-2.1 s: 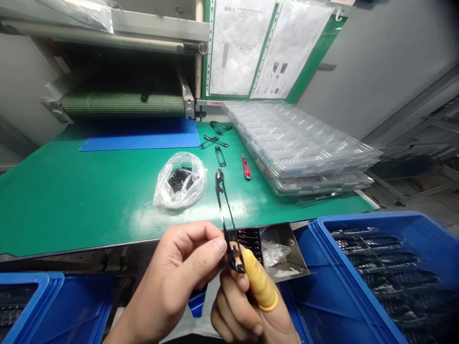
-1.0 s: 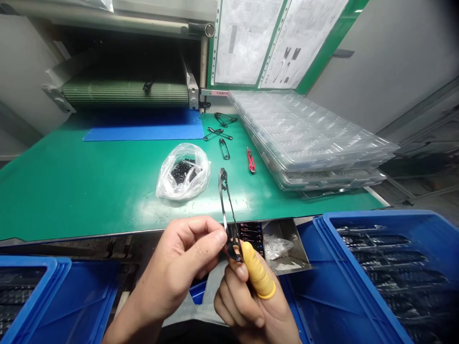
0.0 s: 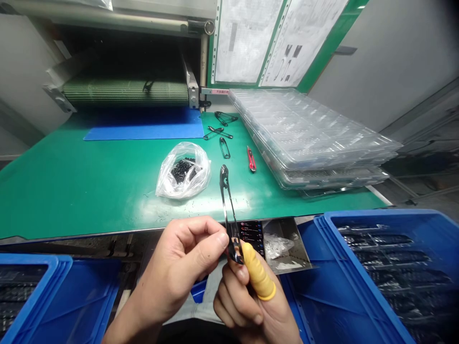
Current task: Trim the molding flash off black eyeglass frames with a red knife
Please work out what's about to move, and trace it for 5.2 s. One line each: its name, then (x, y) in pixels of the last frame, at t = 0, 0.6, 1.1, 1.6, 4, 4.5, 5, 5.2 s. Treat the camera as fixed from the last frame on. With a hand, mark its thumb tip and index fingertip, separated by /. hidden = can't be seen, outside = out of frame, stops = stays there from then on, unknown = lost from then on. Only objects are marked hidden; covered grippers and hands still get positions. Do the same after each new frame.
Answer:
black eyeglass frame: (229, 212) (238, 180) (227, 149) stops
black eyeglass frame: hidden hidden hidden hidden (96, 137) (88, 210) (92, 227) (96, 229)
red utility knife: (251, 160) (251, 160) (251, 160) (251, 160) hidden hidden (190, 209) (190, 206)
left hand: (228, 230)/(222, 258) (177, 236)/(173, 240) unknown
right hand: (249, 251)/(242, 281) (232, 193)/(242, 209) (226, 161)/(232, 161) (229, 164)/(233, 167) unknown

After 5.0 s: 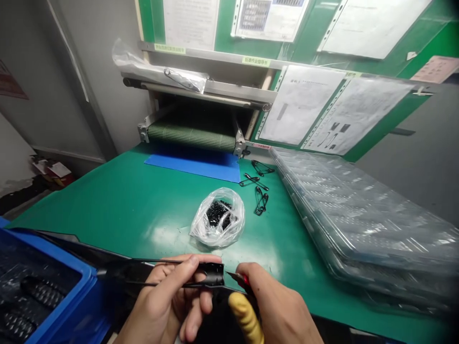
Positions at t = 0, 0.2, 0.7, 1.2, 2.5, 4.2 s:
black eyeglass frame: (164, 273) (164, 275) (157, 278) (157, 280) (209, 310) (171, 307)
red utility knife: (244, 282) (241, 276) (236, 281) (238, 293) (262, 314) (261, 322)
left hand: (203, 252)/(218, 260) (205, 254)/(218, 263) (206, 260)/(220, 267) (208, 267)/(221, 272) (219, 280)/(234, 298) (212, 300)/(221, 288)
right hand: (231, 297)/(238, 290) (221, 289)/(238, 286) (220, 286)/(236, 291) (219, 289)/(241, 308) (225, 334)/(265, 334) (238, 334)/outside

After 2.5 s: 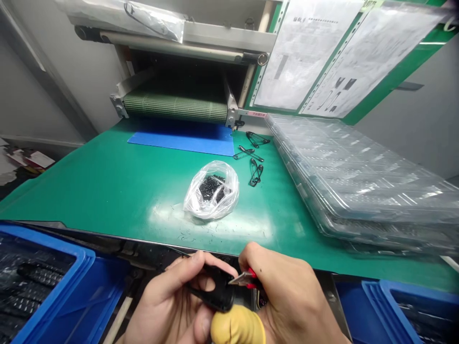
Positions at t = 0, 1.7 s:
black eyeglass frame: (192, 284) (142, 290)
left hand: (204, 253)/(220, 269) (191, 277)/(206, 261)
right hand: (210, 305)/(255, 298) (223, 306)/(232, 315)

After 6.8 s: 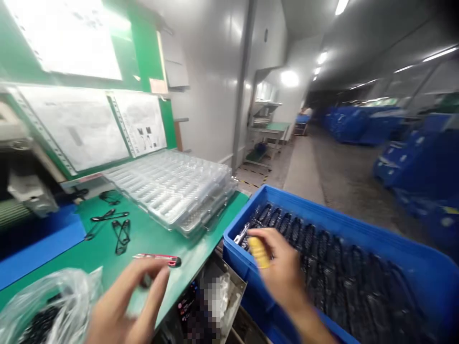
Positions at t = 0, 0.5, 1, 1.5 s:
clear plastic tray: (172, 179) (189, 175) (198, 176) (202, 171)
left hand: (168, 268)/(167, 259) (193, 203)/(181, 212) (201, 192)/(183, 207) (203, 190)/(186, 204)
right hand: (251, 237)/(249, 232) (194, 206)/(189, 210) (196, 199)/(187, 205) (201, 198)/(190, 203)

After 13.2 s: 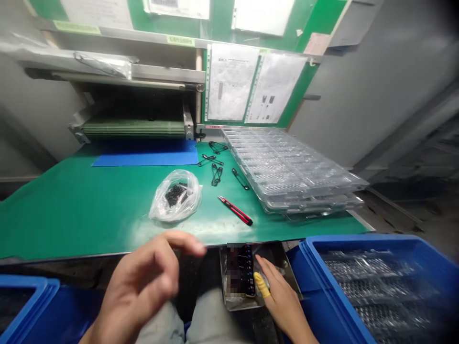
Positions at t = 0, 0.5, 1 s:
right hand: (260, 275)/(255, 258) (253, 284)/(246, 272) (251, 282)/(251, 268)

